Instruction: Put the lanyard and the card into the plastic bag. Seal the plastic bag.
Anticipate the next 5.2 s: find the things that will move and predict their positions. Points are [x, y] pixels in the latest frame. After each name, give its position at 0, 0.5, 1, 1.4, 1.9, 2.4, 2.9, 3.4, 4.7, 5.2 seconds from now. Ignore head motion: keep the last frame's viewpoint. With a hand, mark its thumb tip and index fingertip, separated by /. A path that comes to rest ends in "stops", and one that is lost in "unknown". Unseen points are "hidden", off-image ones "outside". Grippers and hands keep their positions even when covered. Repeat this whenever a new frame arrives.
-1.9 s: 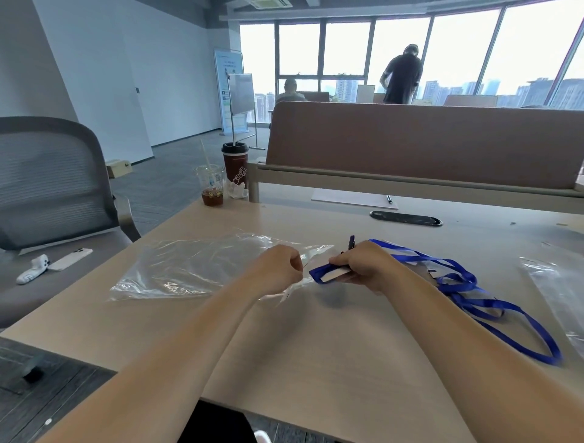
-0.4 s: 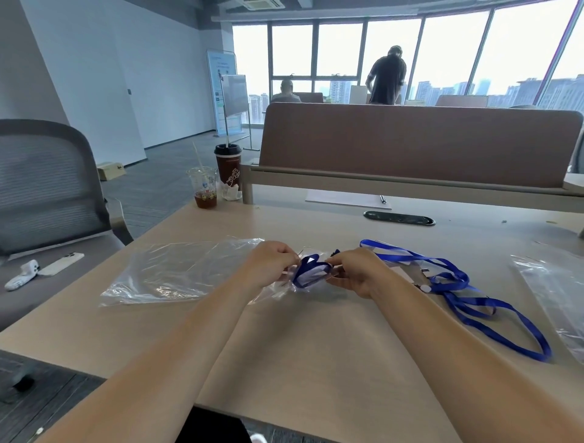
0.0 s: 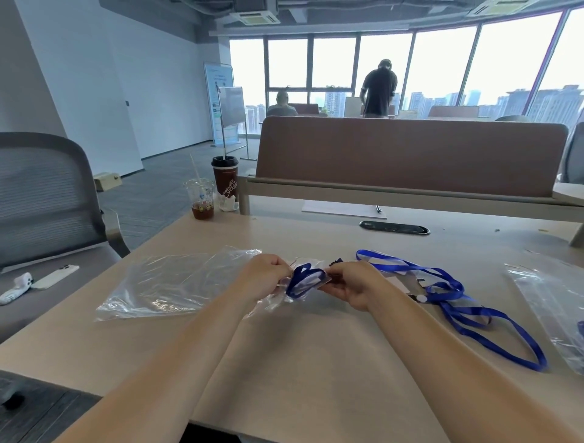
clear plastic zip bag: [260, 281] [264, 286] [271, 293] [271, 294] [282, 291] [297, 276] [306, 263] [314, 264] [349, 255] [356, 259]
blue lanyard with card holder: [308, 280] [307, 283] [305, 285] [306, 289] [312, 277] [319, 263] [317, 277] [328, 277] [343, 304] [347, 309]
left hand: [288, 275]/[290, 276] [289, 271]/[292, 273] [287, 270]/[294, 268] [288, 269]/[294, 271] [276, 281]/[285, 265] [293, 245]/[295, 249] [296, 224]/[299, 220] [306, 257]/[300, 245] [303, 176]/[308, 174] [325, 177]/[328, 181]
right hand: [326, 275]/[320, 275] [326, 274]/[320, 273] [319, 272]/[317, 273] [318, 276]/[315, 276] [326, 253]/[335, 266] [355, 237]/[354, 233] [362, 221]/[355, 227] [376, 216]/[368, 216] [398, 183]/[409, 183] [399, 182]/[396, 182]

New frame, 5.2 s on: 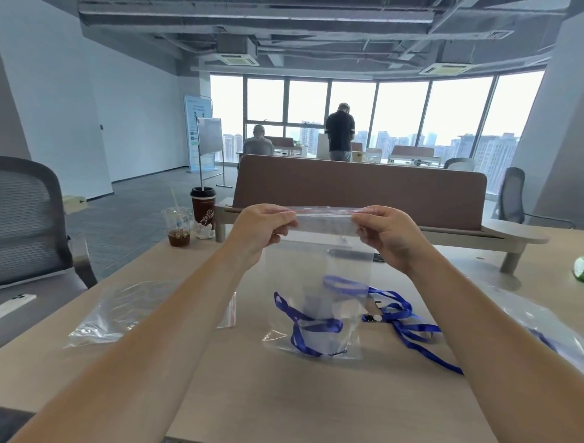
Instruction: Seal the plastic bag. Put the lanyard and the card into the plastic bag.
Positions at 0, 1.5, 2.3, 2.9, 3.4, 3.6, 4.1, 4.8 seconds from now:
clear plastic zip bag: [318, 281] [310, 291] [399, 282] [564, 311] [559, 307] [543, 323] [533, 346] [543, 337]
blue lanyard with card holder: [310, 325] [304, 338] [391, 337] [573, 383] [562, 347] [547, 351] [546, 349] [577, 354]
left hand: [292, 213]/[295, 216] [302, 216]/[304, 220] [367, 207]/[375, 214] [501, 214]/[500, 234] [526, 243]/[514, 229] [508, 269]/[492, 243] [504, 292]/[484, 263] [503, 279]/[496, 272]
right hand: [351, 219]/[349, 218] [318, 220]/[319, 226] [446, 220]/[445, 228] outside outside outside [542, 298]/[554, 289] [530, 281]/[528, 281]

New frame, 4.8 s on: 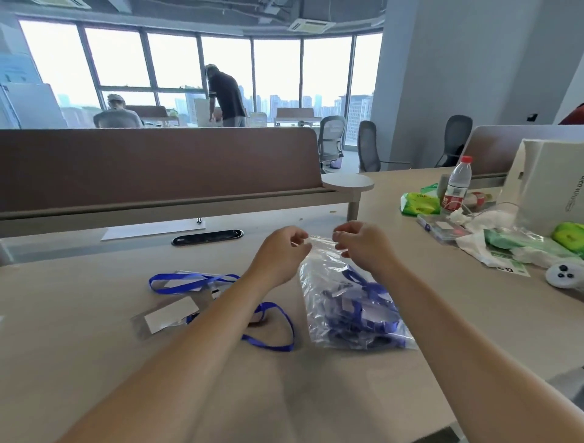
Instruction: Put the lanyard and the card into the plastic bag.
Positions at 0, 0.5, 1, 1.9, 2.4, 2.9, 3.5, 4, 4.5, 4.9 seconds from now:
blue lanyard with card holder: [182, 312] [182, 312] [170, 312] [151, 318] [135, 321] [135, 325] [124, 309] [76, 311] [68, 346] [53, 322]
left hand: [309, 241]/[307, 234] [204, 269]/[211, 264] [160, 314]/[155, 319] [132, 315]/[138, 300] [128, 285]/[130, 292] [128, 289]/[130, 292] [121, 298]/[123, 289] [69, 286]/[62, 279] [81, 315]/[83, 301] [43, 304]/[43, 290]
right hand: [335, 236]/[332, 237] [237, 265]/[233, 271] [187, 323]/[196, 315] [183, 292]/[178, 297] [157, 302]/[156, 305] [161, 288]/[161, 287] [155, 270]/[163, 289] [119, 352]/[115, 344] [104, 287]/[101, 284] [98, 291]/[91, 292]

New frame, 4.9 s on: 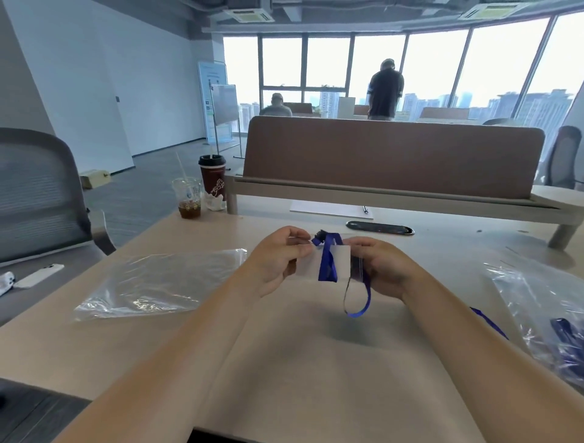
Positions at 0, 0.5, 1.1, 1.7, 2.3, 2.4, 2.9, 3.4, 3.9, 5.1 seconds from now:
blue lanyard with card holder: [330, 263] [297, 255] [276, 259] [283, 259] [294, 256] [295, 255] [298, 256] [294, 262] [296, 287] [295, 280]
clear plastic zip bag: [167, 283] [167, 283] [167, 283] [174, 286] [172, 286] [171, 285] [173, 284] [189, 283] [211, 278] [216, 278]
left hand: [311, 248]/[311, 238] [272, 244]/[265, 237] [258, 260]/[245, 261] [244, 272]/[234, 277] [238, 270]/[233, 275] [250, 275]/[235, 272] [228, 268]/[229, 267] [255, 273]/[246, 274] [264, 280]/[254, 277] [266, 298]/[263, 287]
right hand: [344, 249]/[336, 249] [308, 256]/[295, 256] [277, 256]/[283, 259] [287, 256]/[294, 259] [298, 246]/[301, 250] [299, 247]/[303, 251] [301, 247]/[307, 253] [298, 253]/[309, 260] [295, 274]/[304, 282] [298, 269]/[299, 277]

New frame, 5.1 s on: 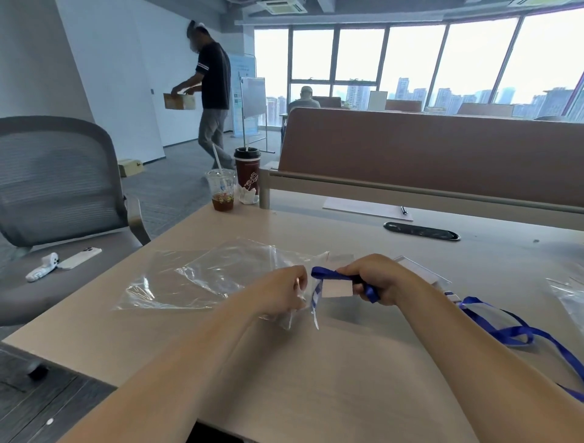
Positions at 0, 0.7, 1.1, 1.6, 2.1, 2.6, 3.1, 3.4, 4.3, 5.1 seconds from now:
blue lanyard with card holder: [336, 284] [333, 284] [330, 293] [327, 291] [325, 287] [324, 285] [323, 281] [324, 282] [317, 286] [348, 275]
clear plastic zip bag: [248, 274] [258, 271] [258, 274] [256, 278] [256, 277] [256, 277] [258, 277] [258, 277] [268, 275] [292, 292]
left hand: [305, 301]/[302, 288] [296, 287]/[305, 285] [311, 276]/[312, 281] [306, 277]/[309, 284] [313, 273]/[313, 279] [308, 272]/[310, 278] [310, 273]/[312, 278] [313, 275]/[314, 279] [312, 262]/[314, 267] [318, 281]/[315, 288]
right hand: [340, 272]/[340, 281] [337, 275]/[338, 281] [329, 277]/[336, 286] [339, 282]/[340, 286] [333, 275]/[332, 277] [337, 280]/[335, 281] [333, 271]/[333, 277] [336, 281]/[333, 279] [330, 276]/[332, 275] [357, 254]/[357, 262]

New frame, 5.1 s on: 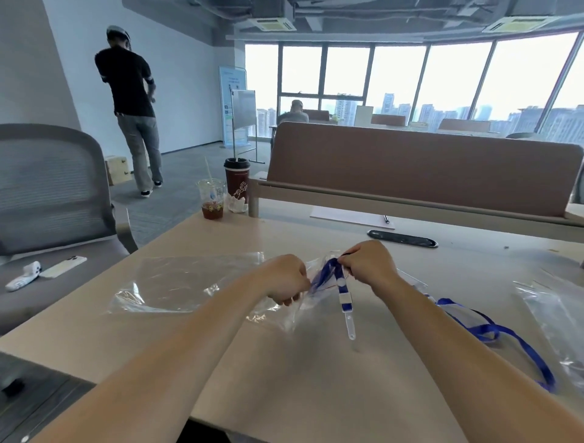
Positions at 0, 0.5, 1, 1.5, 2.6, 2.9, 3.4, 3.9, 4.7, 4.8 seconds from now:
blue lanyard with card holder: [332, 279] [342, 269] [350, 286] [361, 300] [372, 296] [373, 293] [381, 288] [382, 285] [376, 289] [373, 284]
clear plastic zip bag: [278, 294] [298, 282] [313, 280] [312, 284] [312, 290] [311, 291] [317, 297] stops
left hand: [303, 284]/[301, 291] [307, 250]/[313, 258] [331, 256]/[329, 265] [336, 280]/[337, 289] [340, 311]/[339, 306] [343, 304]/[344, 305] [351, 317]/[349, 317] [343, 300]/[347, 305] [361, 286]/[360, 293] [358, 284]/[357, 288]
right hand: [340, 259]/[340, 267] [376, 230]/[370, 252] [373, 263]/[367, 260] [370, 297]/[379, 303] [386, 288]/[386, 288] [382, 296]/[381, 290] [393, 286]/[394, 282] [390, 292]/[396, 289] [376, 292]/[382, 300] [380, 287]/[379, 295]

